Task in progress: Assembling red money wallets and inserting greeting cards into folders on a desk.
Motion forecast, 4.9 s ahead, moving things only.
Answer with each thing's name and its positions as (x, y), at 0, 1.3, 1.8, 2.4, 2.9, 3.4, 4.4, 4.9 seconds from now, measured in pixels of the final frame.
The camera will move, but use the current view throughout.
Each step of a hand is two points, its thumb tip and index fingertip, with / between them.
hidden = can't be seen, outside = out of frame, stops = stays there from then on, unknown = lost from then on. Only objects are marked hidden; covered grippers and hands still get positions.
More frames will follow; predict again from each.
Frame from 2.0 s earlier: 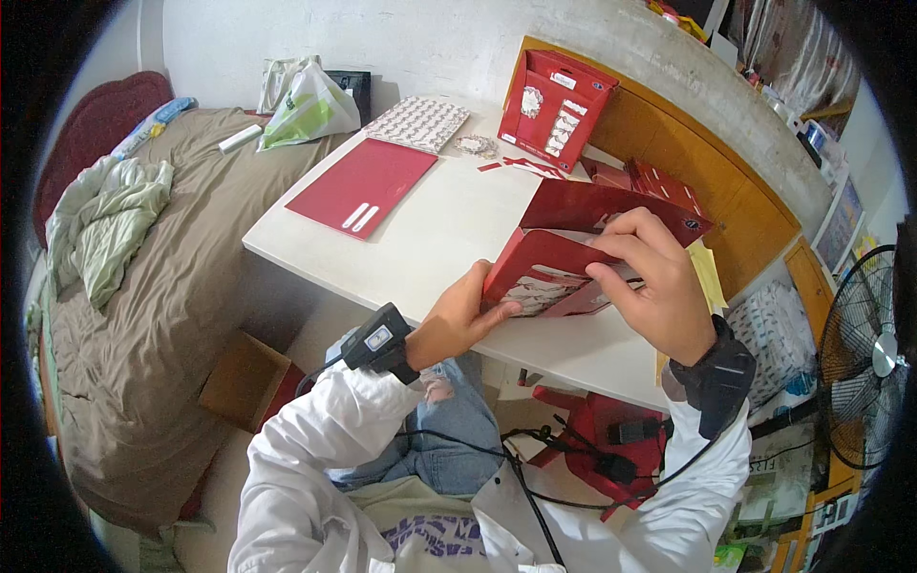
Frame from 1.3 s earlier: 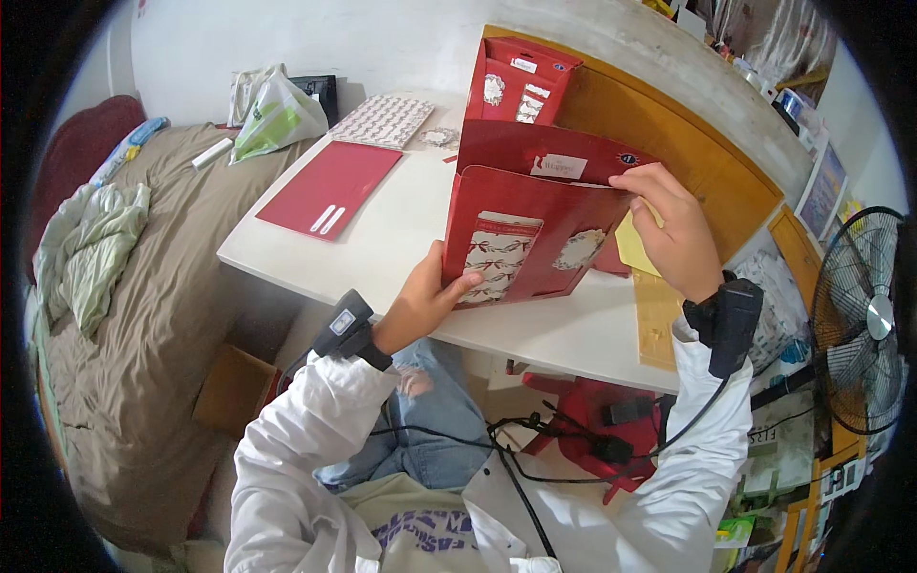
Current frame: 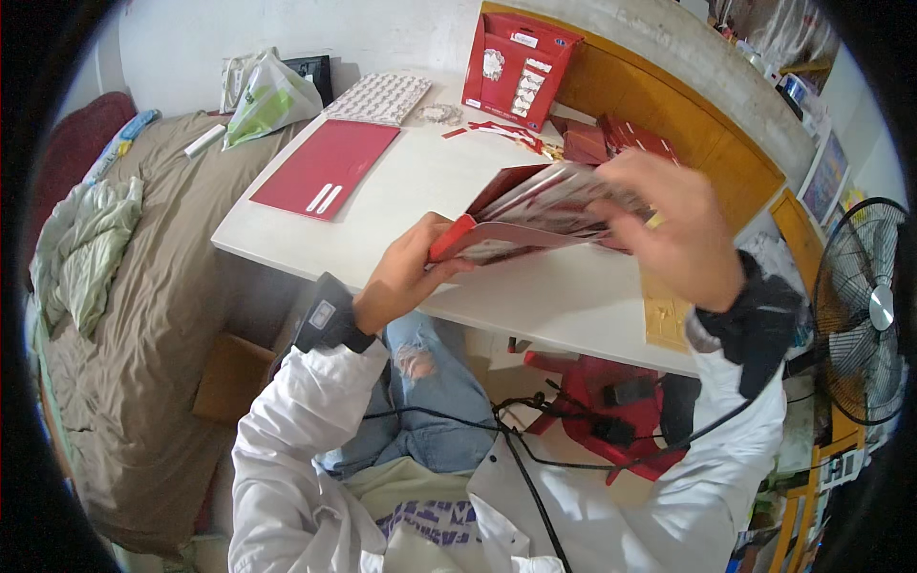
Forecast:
red windowed money wallet folder: (516, 233) (415, 163) (456, 185) (484, 218) (489, 228) (496, 211) (453, 147) (458, 167)
stack of white bow-patterned cards with red envelopes: (552, 203) (527, 221) (542, 233) stops
stack of red cards with wreath emblem: hidden (487, 195) (518, 185) hidden hidden (556, 189) (654, 188) (687, 164)
left hand: (467, 270)/(460, 235) (352, 214)/(338, 199) (369, 233)/(362, 218) (400, 249)/(398, 238) (400, 254)/(402, 243) (421, 256)/(394, 210) (379, 216)/(334, 169) (399, 235)/(350, 175)
right hand: (601, 208)/(603, 181) (566, 222)/(591, 209) (577, 188)/(565, 164) (571, 206)/(561, 197) (564, 219)/(548, 199) (601, 200)/(587, 169) (710, 175)/(710, 138) (741, 175)/(743, 140)

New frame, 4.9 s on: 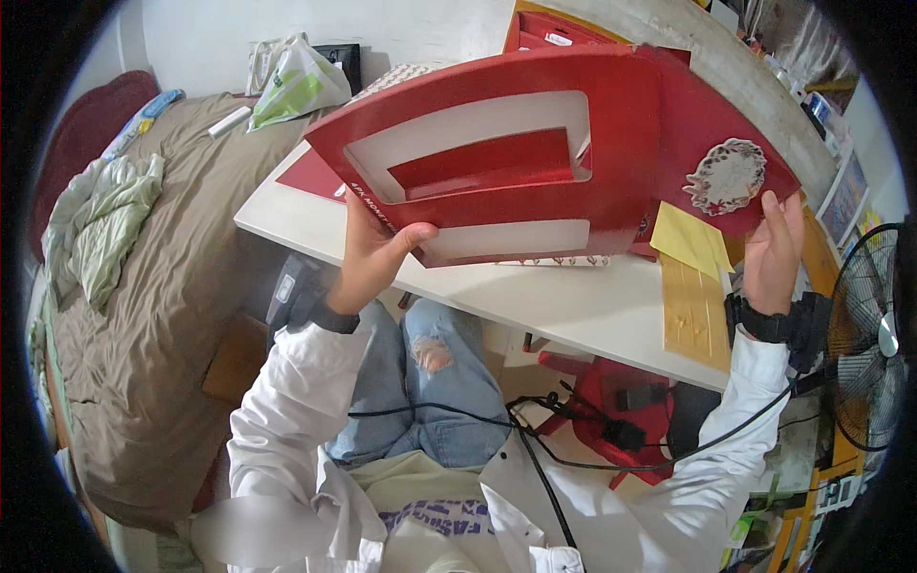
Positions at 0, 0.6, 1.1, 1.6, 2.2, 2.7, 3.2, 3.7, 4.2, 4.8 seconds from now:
red windowed money wallet folder: (494, 160) (517, 212) (529, 280) (527, 272) (534, 249) (569, 198) (557, 185) (589, 322) (574, 290) (562, 242)
stack of red cards with wreath emblem: (716, 175) (665, 215) (549, 249) (549, 232) (554, 215) (556, 196) (521, 219) hidden hidden (483, 263)
left hand: (431, 224)/(384, 161) (454, 242)/(421, 181) (459, 301)/(427, 234) (465, 299)/(431, 238) (475, 293)/(433, 234) (470, 235)/(444, 204) (460, 238)/(432, 207) (464, 246)/(454, 214) (458, 257)/(444, 221) (446, 260)/(433, 225)
right hand: (768, 190)/(771, 156) (725, 221)/(722, 182) (638, 259)/(620, 229) (683, 213)/(621, 194) (647, 212)/(656, 190) (651, 171)/(660, 122) (616, 217)/(623, 188) (610, 370)/(611, 344) (591, 361)/(569, 319) (571, 322)/(571, 278)

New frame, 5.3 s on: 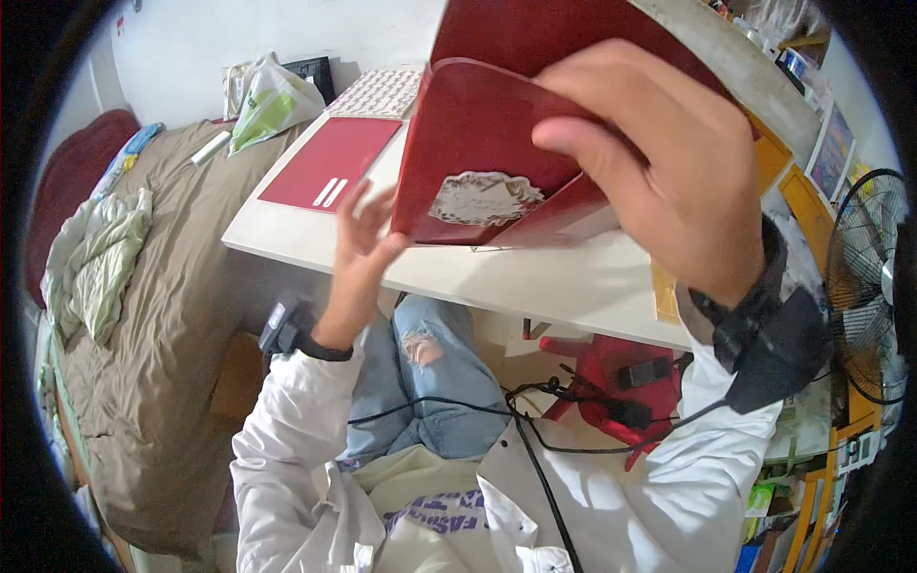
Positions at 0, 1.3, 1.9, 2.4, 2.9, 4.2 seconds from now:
red windowed money wallet folder: (523, 150) (323, 151) (326, 153) (334, 147) (324, 144) (444, 224)
stack of white bow-patterned cards with red envelopes: hidden (527, 225) (517, 192) (511, 191) (546, 149) (578, 178)
stack of red cards with wreath emblem: (484, 198) (304, 202) (310, 202) (323, 200) (313, 198) (405, 215)
left hand: (404, 235)/(369, 177) (293, 223)/(287, 201) (300, 224)/(292, 199) (313, 221)/(304, 198) (306, 219)/(297, 194) (399, 218)/(359, 182)
right hand: (552, 142)/(556, 95) (550, 224)/(574, 207) (541, 190)/(549, 193) (527, 190)/(541, 189) (581, 130)/(574, 82) (588, 157)/(572, 120)

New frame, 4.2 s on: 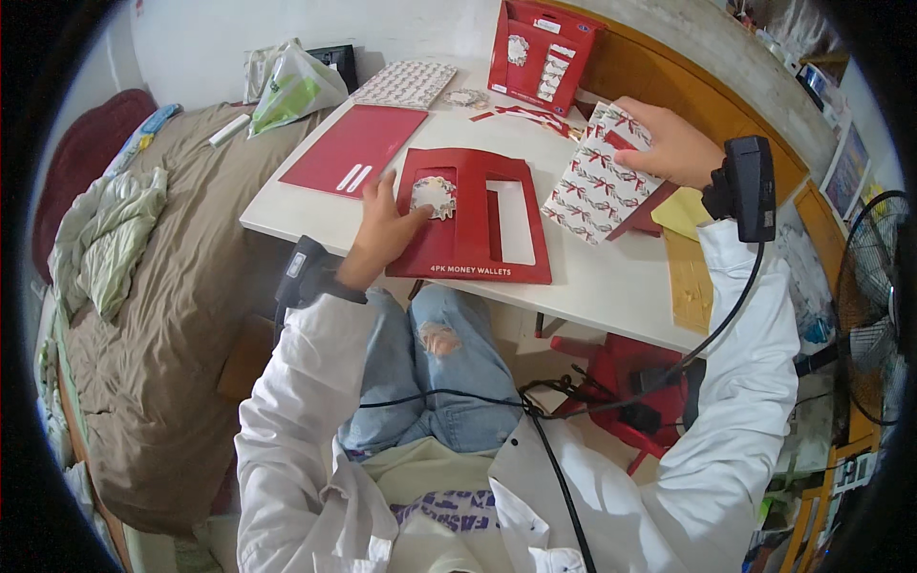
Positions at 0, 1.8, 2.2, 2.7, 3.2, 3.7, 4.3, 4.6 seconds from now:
red windowed money wallet folder: (470, 215) (474, 214) (474, 214) (474, 214) (471, 213) (500, 208) (512, 234) (516, 241)
stack of white bow-patterned cards with red envelopes: (608, 178) (654, 243) (648, 245) (650, 246) (630, 156) (648, 73) (618, 86) (594, 130)
stack of red cards with wreath emblem: (431, 203) (437, 204) (437, 204) (437, 204) (434, 202) (444, 200) (457, 218) (464, 222)
left hand: (426, 205)/(388, 168) (632, 266)/(617, 233) (620, 263)/(607, 234) (608, 264)/(593, 232) (497, 289)/(492, 259) (492, 322)/(490, 306) (505, 338)/(496, 313) (504, 350)/(502, 313)
right hand: (619, 158)/(604, 120) (631, 258)/(639, 234) (628, 259)/(635, 236) (644, 253)/(641, 234) (640, 142)/(649, 130) (681, 70)/(663, 53) (649, 79)/(644, 71) (607, 121)/(602, 112)

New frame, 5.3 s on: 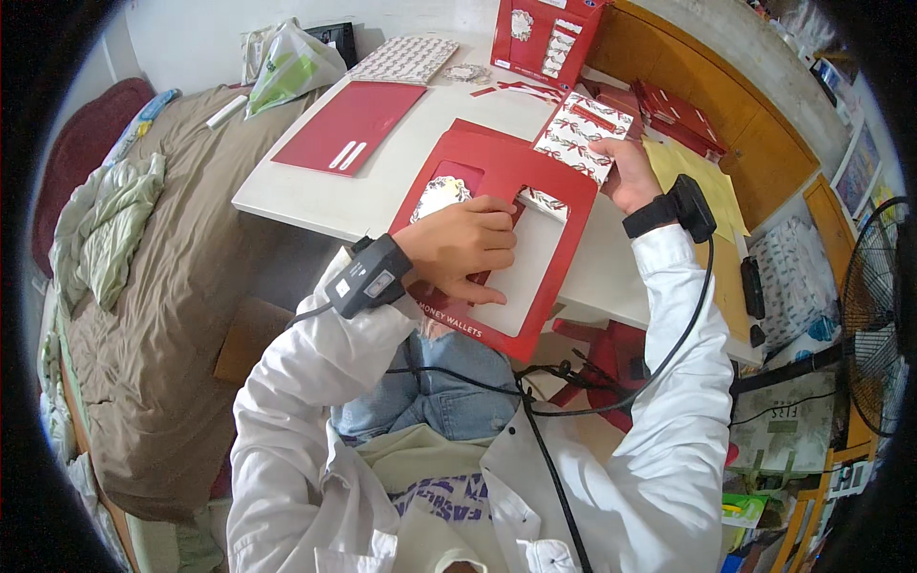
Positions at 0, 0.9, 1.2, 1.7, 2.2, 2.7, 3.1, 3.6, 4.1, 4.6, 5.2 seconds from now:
red windowed money wallet folder: (494, 232) (498, 234) (493, 232) (483, 231) (486, 197) (497, 137) (493, 140) (494, 144) (497, 146) (491, 141) (490, 139)
stack of white bow-patterned cards with red envelopes: (577, 146) (578, 143) (571, 143) (556, 162) (566, 134) (576, 65) (562, 78) (555, 78) (546, 124) (540, 156) (532, 183)
stack of red cards with wreath emblem: (443, 198) (446, 185) (439, 182) (436, 177) (440, 182) (439, 132) (437, 135) (436, 131) (436, 128) (425, 146) (425, 148)
left hand: (499, 301)/(493, 262) (500, 283)/(497, 242) (498, 272)/(491, 232) (498, 255)/(494, 220) (487, 317)/(521, 262) (505, 221)/(510, 211) (480, 177)/(450, 99) (506, 126)/(451, 38) (477, 129)/(389, 67) (475, 160)/(372, 81) (478, 156)/(371, 83)
right hand: (590, 141)/(584, 132) (593, 137)/(587, 124) (586, 141)/(581, 130) (569, 160)/(566, 152) (583, 133)/(575, 120) (612, 58)/(600, 44) (605, 68)/(605, 46) (613, 45)/(637, 18) (566, 73)/(592, 22) (574, 86)/(582, 61) (590, 106)/(594, 92)

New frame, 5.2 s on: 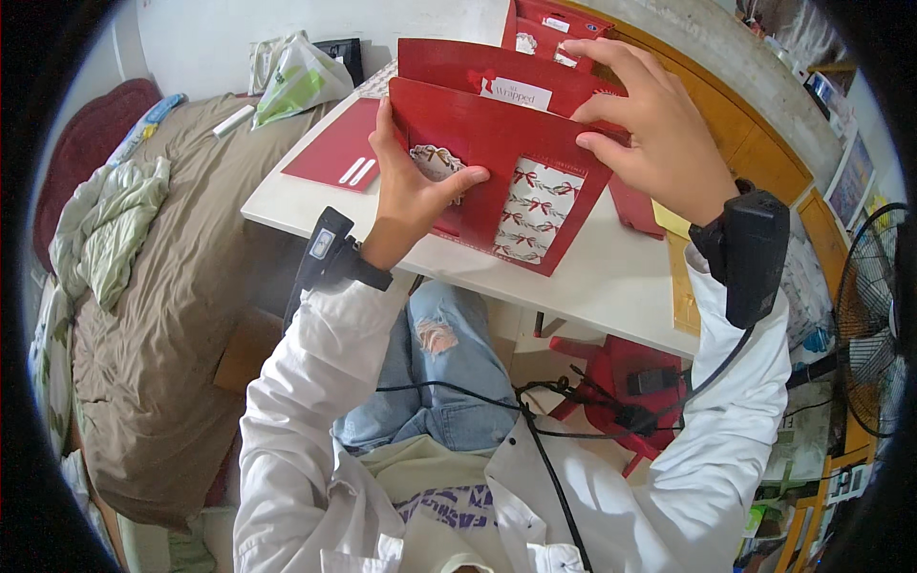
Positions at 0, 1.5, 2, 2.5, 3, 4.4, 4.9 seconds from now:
red windowed money wallet folder: (499, 160) (494, 172) (502, 150) (511, 150) (517, 140) (515, 163) (527, 172)
stack of white bow-patterned cards with red envelopes: (537, 203) (546, 183) (552, 187) (554, 188) (555, 179) (564, 188) (569, 188)
stack of red cards with wreath emblem: (437, 168) (442, 174) (447, 177) (461, 159) (469, 146) (466, 175) (474, 178)
left hand: (486, 176)/(385, 101) (455, 189)/(406, 151) (472, 174)/(406, 122) (513, 264)/(529, 240) (518, 257)/(538, 223) (464, 189)/(406, 131) (468, 195)/(443, 155)
right hand: (593, 132)/(597, 119) (593, 213)/(579, 199) (600, 163)/(596, 150) (585, 114)/(584, 102) (584, 109)/(582, 97) (605, 189)/(605, 171) (617, 209)/(609, 192)

